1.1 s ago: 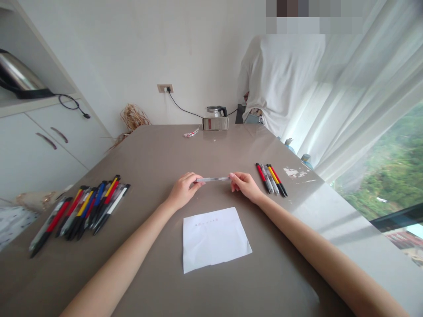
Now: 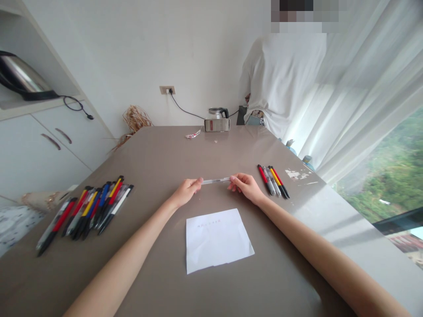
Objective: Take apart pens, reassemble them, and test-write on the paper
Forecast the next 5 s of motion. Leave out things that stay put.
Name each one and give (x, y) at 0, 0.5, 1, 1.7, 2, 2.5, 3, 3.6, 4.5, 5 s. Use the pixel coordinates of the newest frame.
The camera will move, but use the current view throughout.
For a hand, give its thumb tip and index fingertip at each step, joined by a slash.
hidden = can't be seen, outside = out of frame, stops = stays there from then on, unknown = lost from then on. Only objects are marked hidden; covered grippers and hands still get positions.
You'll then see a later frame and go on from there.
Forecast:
clear pen front barrel: (207, 181) (207, 176) (205, 179) (207, 178) (206, 178) (206, 178) (206, 178) (206, 178) (193, 172) (190, 171)
left hand: (201, 179)/(196, 193) (201, 179)/(201, 179) (198, 176)/(196, 189) (202, 179)/(201, 181) (201, 177)/(200, 184) (202, 182)/(202, 177) (200, 177)/(200, 182) (202, 182)/(202, 179) (189, 170)/(191, 172) (186, 168)/(189, 170)

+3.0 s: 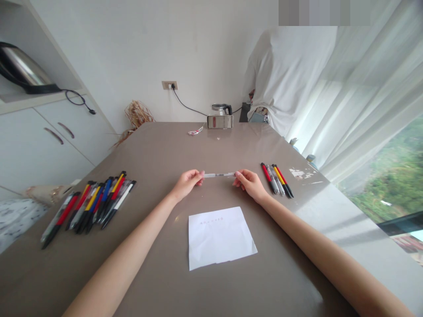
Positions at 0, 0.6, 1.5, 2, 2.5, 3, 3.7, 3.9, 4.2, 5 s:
clear pen front barrel: (210, 175) (210, 175) (197, 169) (194, 168) (195, 167) (190, 163) (190, 185) (190, 188) (194, 186) (194, 186)
left hand: (203, 174)/(202, 179) (205, 179)/(205, 176) (192, 166)/(194, 169) (188, 165)/(192, 167) (190, 164)/(196, 167) (185, 159)/(190, 163) (196, 179)/(191, 177) (197, 180)/(191, 178) (197, 173)/(193, 172) (206, 168)/(206, 165)

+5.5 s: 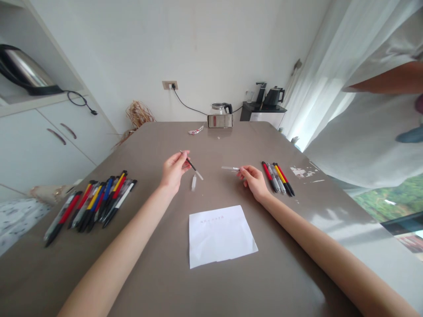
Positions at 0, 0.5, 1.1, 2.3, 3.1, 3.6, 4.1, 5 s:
clear pen rear barrel: (231, 168) (232, 173) (230, 175) (232, 176) (227, 170) (226, 172) (248, 156) (241, 180)
black ink refill: (193, 166) (194, 172) (208, 179) (210, 177) (211, 184) stops
left hand: (187, 154)/(190, 153) (194, 159)/(197, 157) (205, 166)/(206, 166) (203, 183)/(205, 178) (212, 175)/(212, 172) (216, 177)/(219, 177) (218, 181)/(220, 177) (208, 168)/(211, 170)
right hand: (243, 169)/(239, 171) (241, 178)/(241, 176) (230, 180)/(229, 179) (216, 187)/(215, 190) (233, 176)/(235, 176) (232, 169)/(230, 170) (251, 147)/(241, 148) (225, 178)/(226, 181)

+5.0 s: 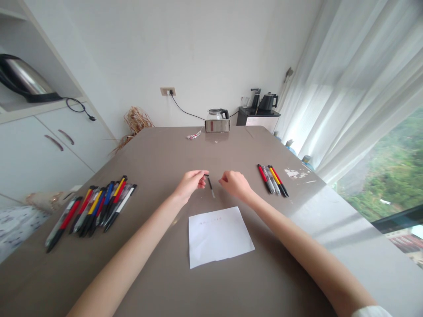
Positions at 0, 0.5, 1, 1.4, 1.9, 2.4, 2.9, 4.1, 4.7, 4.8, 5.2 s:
clear pen front barrel: (193, 187) (193, 187) (193, 187) (193, 187) (190, 183) (187, 180) (204, 166) (210, 167) (201, 166) (200, 167) (195, 166)
clear pen rear barrel: (238, 182) (235, 192) (242, 194) (234, 192) (219, 186) stops
left hand: (206, 172)/(209, 174) (209, 177)/(209, 177) (215, 179)/(217, 180) (221, 182)/(223, 186) (198, 183)/(189, 185) (192, 181)/(187, 187) (191, 169)/(190, 166) (208, 169)/(207, 158) (203, 163)/(202, 157) (201, 163)/(202, 158) (198, 163)/(198, 159)
right hand: (223, 180)/(224, 184) (228, 176)/(222, 171) (233, 173)/(226, 169) (228, 174)/(222, 167) (218, 163)/(212, 163) (211, 165)/(207, 169) (212, 163)/(211, 162) (212, 159)/(210, 156) (205, 170)/(205, 175) (206, 169)/(206, 174) (209, 179)/(207, 177)

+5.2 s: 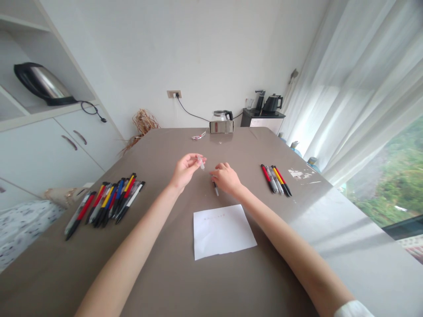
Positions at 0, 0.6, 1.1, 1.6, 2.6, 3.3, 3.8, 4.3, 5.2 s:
clear pen front barrel: (201, 163) (202, 168) (200, 170) (201, 172) (208, 172) (206, 173) stops
black ink refill: (215, 188) (215, 188) (215, 188) (215, 188) (215, 188) (215, 188) hidden hidden (217, 172)
left hand: (203, 161)/(203, 157) (205, 166)/(205, 163) (205, 169)/(204, 166) (206, 169)/(206, 167) (213, 172)/(212, 169) (210, 170)/(209, 168) (209, 170)/(208, 167) (209, 168)/(208, 166) (211, 171)/(211, 163)
right hand: (213, 177)/(211, 176) (214, 181)/(214, 180) (213, 181)/(213, 181) (213, 172)/(212, 175) (212, 162)/(210, 165) (218, 170)/(223, 173) unknown

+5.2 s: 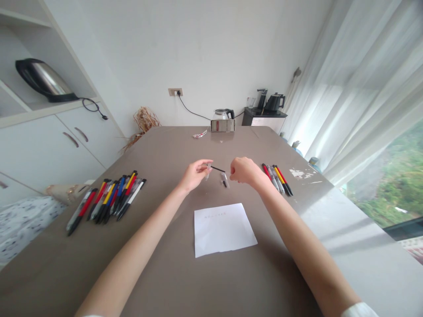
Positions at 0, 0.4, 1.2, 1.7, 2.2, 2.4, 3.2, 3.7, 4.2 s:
clear pen rear barrel: (225, 180) (225, 180) (225, 180) (225, 180) (225, 180) (225, 180) (223, 180) (222, 180) (220, 173)
black ink refill: (219, 170) (218, 166) (223, 155) (221, 158) (215, 164) (210, 161) stops
left hand: (212, 169)/(212, 161) (213, 170)/(212, 165) (220, 175)/(221, 171) (220, 174)/(220, 170) (217, 172)/(218, 168) (213, 168)/(214, 165) (212, 168)/(212, 165) stops
right hand: (235, 177)/(234, 175) (234, 170)/(232, 171) (233, 140)/(231, 142) (228, 144)/(226, 146) (218, 160)/(217, 162) (217, 167)/(218, 169) (224, 184)/(221, 180) (223, 184)/(221, 180) (220, 174)/(220, 171)

